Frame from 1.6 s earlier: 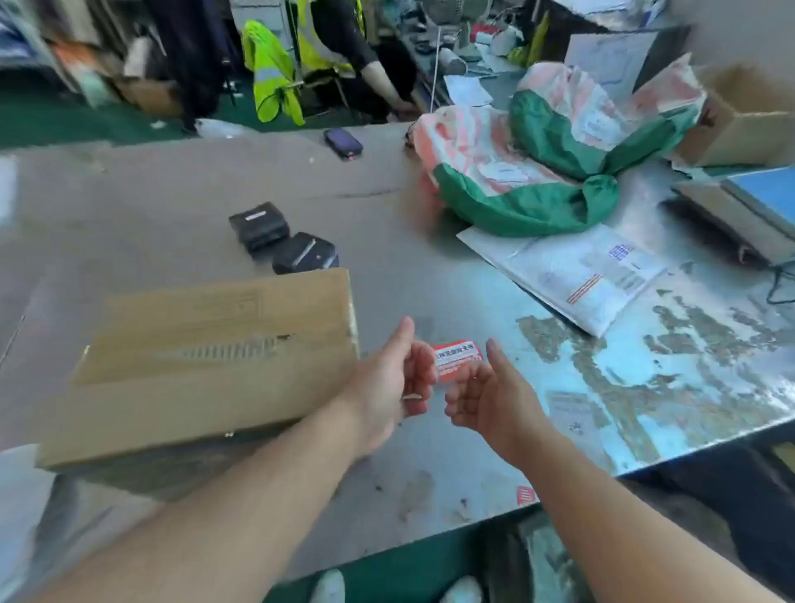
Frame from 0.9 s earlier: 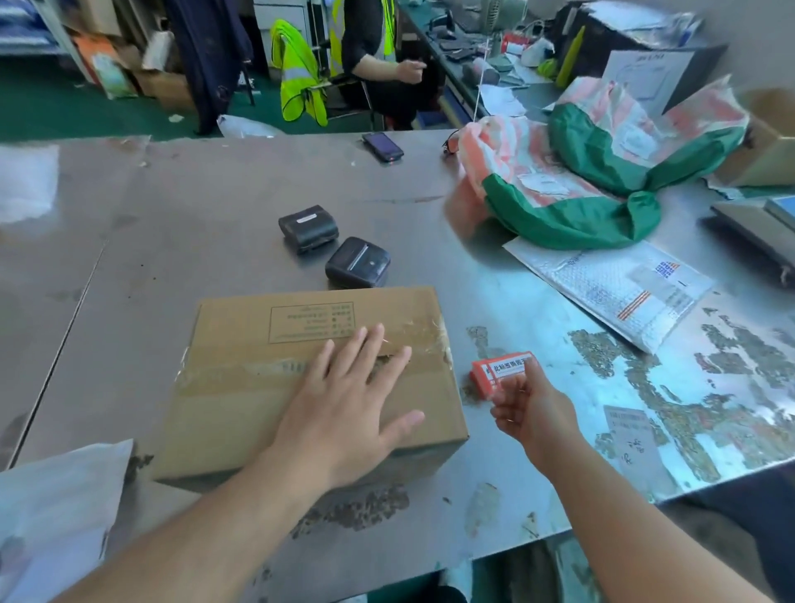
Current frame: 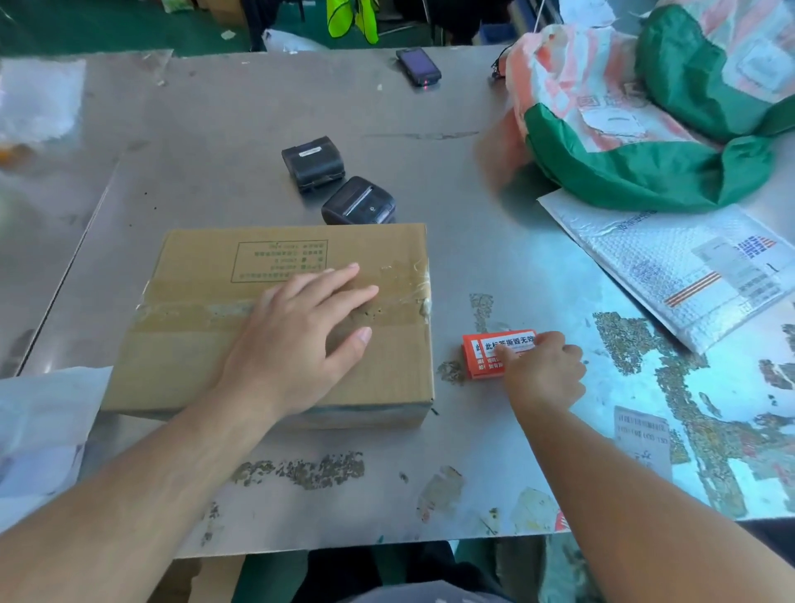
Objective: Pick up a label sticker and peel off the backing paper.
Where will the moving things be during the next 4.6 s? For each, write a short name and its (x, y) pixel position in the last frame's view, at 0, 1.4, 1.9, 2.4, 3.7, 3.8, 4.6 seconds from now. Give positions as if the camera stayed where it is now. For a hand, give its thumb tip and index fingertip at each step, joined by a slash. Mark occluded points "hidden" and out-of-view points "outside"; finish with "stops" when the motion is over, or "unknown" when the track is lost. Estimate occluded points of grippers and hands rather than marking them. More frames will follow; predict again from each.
red and white label sticker: (499, 352) (508, 253) (303, 291) (296, 288) (253, 313) (253, 313) (273, 313)
left hand: (363, 328)/(372, 288) (316, 277)/(333, 271) (181, 289)/(185, 303) (182, 277)/(193, 292) (133, 277)/(186, 287) (134, 279)/(188, 289) (180, 294)/(220, 301)
right hand: (502, 345)/(542, 345) (522, 256)/(505, 267) (254, 276)/(257, 295) (252, 267)/(254, 278) (209, 291)/(204, 283) (211, 294)/(208, 284) (190, 285)/(210, 282)

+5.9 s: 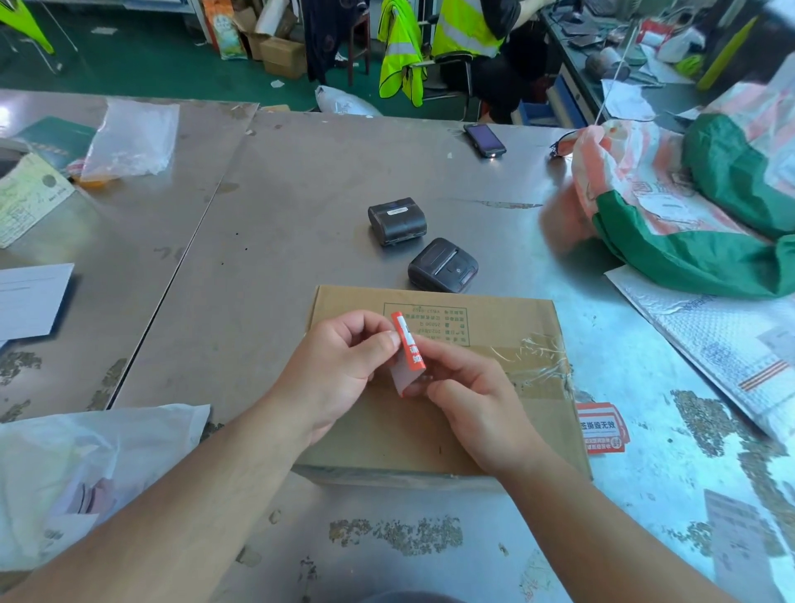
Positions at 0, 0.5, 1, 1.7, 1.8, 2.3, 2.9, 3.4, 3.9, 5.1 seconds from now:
red and white label sticker: (407, 352) (403, 354) (403, 356) (397, 359) (403, 362) (430, 370) (436, 363) (438, 361) (429, 341) (451, 328)
white backing paper with red edge: hidden hidden hidden hidden hidden hidden hidden hidden (388, 336) (341, 344)
left hand: (395, 335)/(399, 343) (399, 333)/(401, 345) (400, 330)/(408, 340) (404, 334)/(400, 348) (409, 344)/(403, 359) (423, 363)/(415, 373) (430, 362)/(423, 375) (431, 362)/(428, 375) (375, 340)/(370, 341) (323, 345)/(319, 309)
right hand: (430, 391)/(397, 337) (429, 395)/(399, 335) (432, 391)/(401, 332) (433, 391)/(395, 343) (439, 366)/(394, 353) (446, 317)/(407, 372) (438, 335)/(408, 366) (439, 340)/(415, 367) (444, 332)/(415, 339) (476, 315)/(456, 317)

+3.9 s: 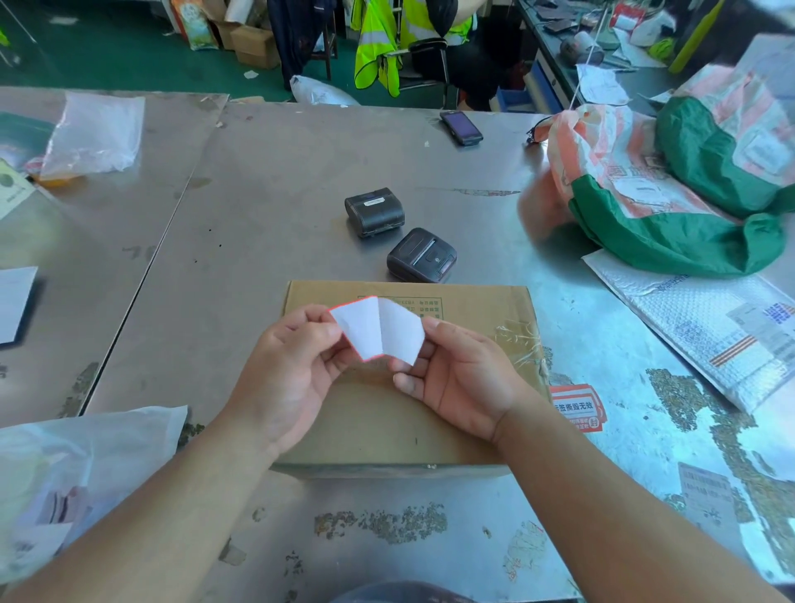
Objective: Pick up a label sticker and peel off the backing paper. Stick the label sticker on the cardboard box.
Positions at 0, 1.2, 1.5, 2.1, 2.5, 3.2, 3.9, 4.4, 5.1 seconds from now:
red and white label sticker: (400, 331) (423, 315) (424, 320) (406, 314) (336, 277) (322, 305) (307, 355) (304, 348) (306, 344)
white backing paper with red edge: (356, 327) (313, 337) (292, 310) (301, 352) (306, 377) (232, 360) hidden hidden hidden
left hand: (343, 332)/(337, 333) (294, 339)/(288, 303) (324, 303)/(320, 281) (370, 329)/(370, 332) (320, 297)/(323, 309) (237, 281)/(265, 280) (279, 344)/(269, 365) (284, 335)/(256, 363) (284, 333)/(262, 355)
right hand: (416, 321)/(387, 329) (446, 302)/(427, 305) (443, 308)/(443, 320) (420, 308)/(428, 322) (383, 308)/(371, 322) (369, 312)/(364, 336) (348, 347)/(362, 374) (343, 338)/(363, 363) (342, 331)/(361, 352)

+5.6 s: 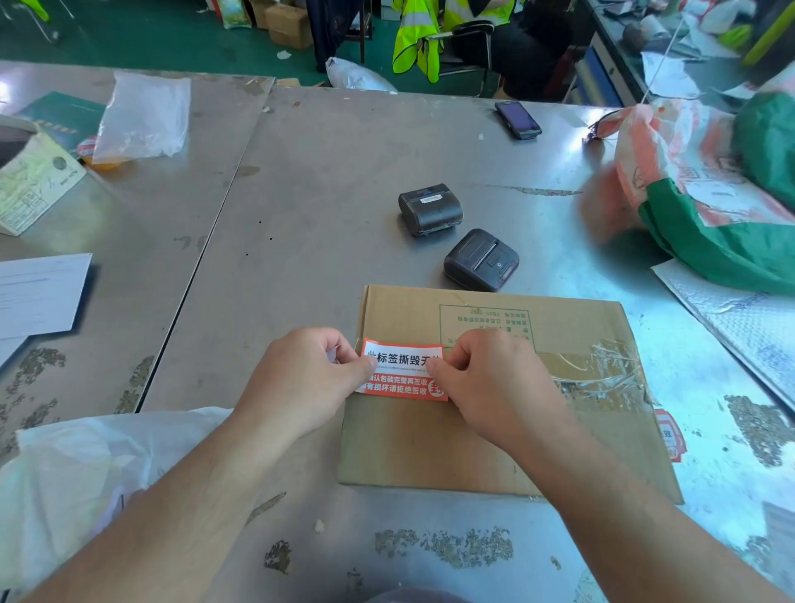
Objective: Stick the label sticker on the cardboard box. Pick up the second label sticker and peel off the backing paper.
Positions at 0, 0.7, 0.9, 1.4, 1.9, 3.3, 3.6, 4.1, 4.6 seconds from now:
red and white label sticker: (668, 434) (668, 434) (668, 434) (668, 434) (668, 434) (639, 434) (642, 436) (651, 415) (678, 351)
white backing paper with red edge: hidden hidden hidden hidden (371, 354) hidden (624, 389) (624, 397) hidden
left hand: (369, 354)/(348, 375) (372, 353)/(342, 372) (375, 358)/(335, 377) (383, 385)/(337, 385) (409, 346)/(382, 361) (649, 385)/(658, 369) (631, 384)/(646, 346) (627, 400)/(670, 380) (652, 324)/(644, 340)
right hand: (433, 357)/(454, 379) (435, 356)/(453, 376) (433, 358)/(461, 373) (427, 389)/(471, 385) (498, 389)/(543, 398) (658, 437)/(703, 435) (665, 441)/(712, 433) (691, 416)/(687, 414) (729, 367)/(723, 363)

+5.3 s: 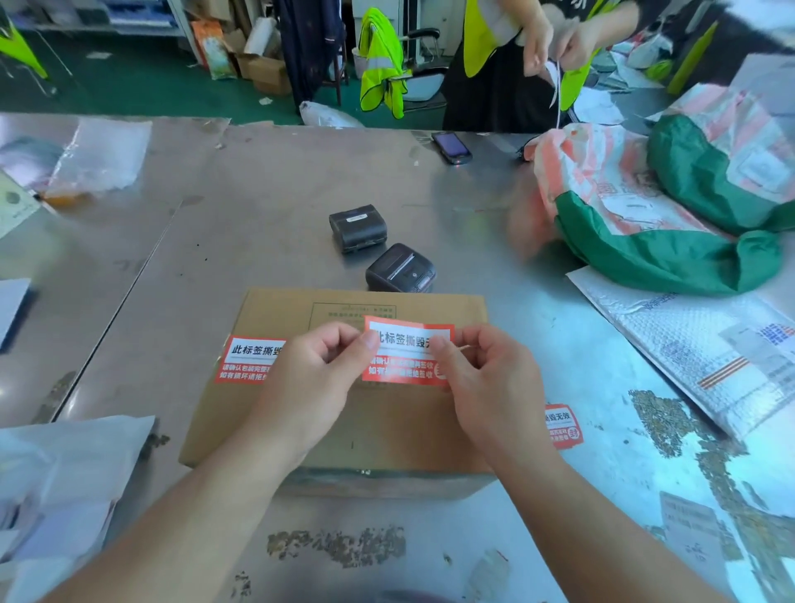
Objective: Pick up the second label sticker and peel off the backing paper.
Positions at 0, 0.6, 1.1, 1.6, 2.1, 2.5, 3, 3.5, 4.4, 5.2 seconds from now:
red and white label sticker: (407, 352) (395, 362) (379, 365) (366, 372) stops
left hand: (372, 334)/(370, 363) (365, 353)/(352, 387) (358, 357)/(348, 384) (363, 360)/(349, 382) (356, 361)/(351, 380) (357, 366)/(361, 376) (353, 357)/(362, 371) (352, 370)/(362, 372) (348, 370)/(358, 374) (348, 371)/(353, 375)
right hand: (441, 333)/(443, 348) (423, 342)/(428, 335) (391, 368)/(393, 365) (381, 373)/(370, 366) (385, 379)/(371, 365) (384, 382)/(372, 365) (387, 384)/(371, 368) (388, 387)/(371, 368) (387, 391)/(368, 362) (382, 396)/(366, 365)

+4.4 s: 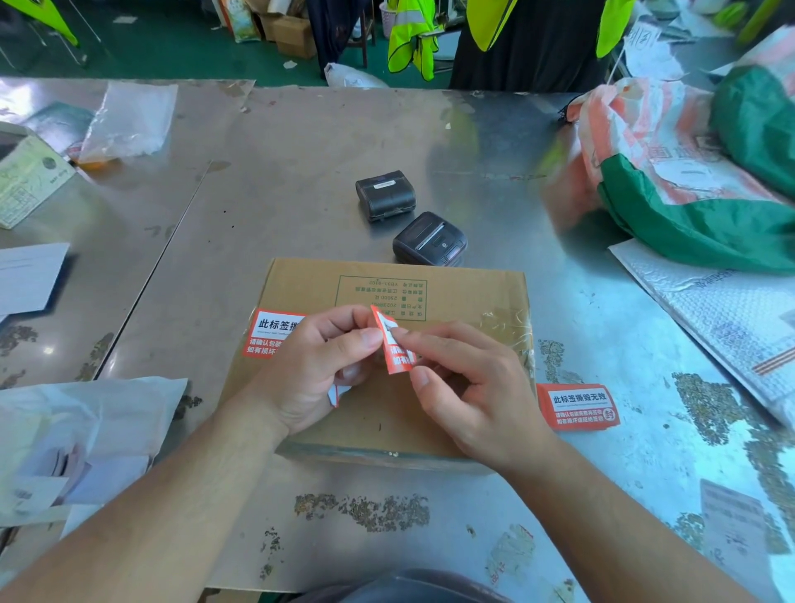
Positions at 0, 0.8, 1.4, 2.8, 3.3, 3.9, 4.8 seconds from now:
red and white label sticker: (394, 341) (395, 346) (393, 344) (428, 333) (436, 323) (433, 327) (440, 321)
white backing paper with red edge: (337, 393) (337, 393) (335, 391) (383, 388) (384, 387) (373, 391) (407, 310)
left hand: (379, 340)/(388, 344) (379, 341)/(384, 345) (377, 341)/(385, 345) (429, 313)/(428, 325) (434, 317)/(434, 324) (434, 320)/(431, 326) (452, 309)/(442, 322)
right hand: (420, 363)/(399, 332) (413, 368)/(397, 336) (410, 372)/(396, 337) (450, 350)/(419, 333) (456, 352)/(426, 331) (450, 356)/(418, 331) (481, 327)/(428, 310)

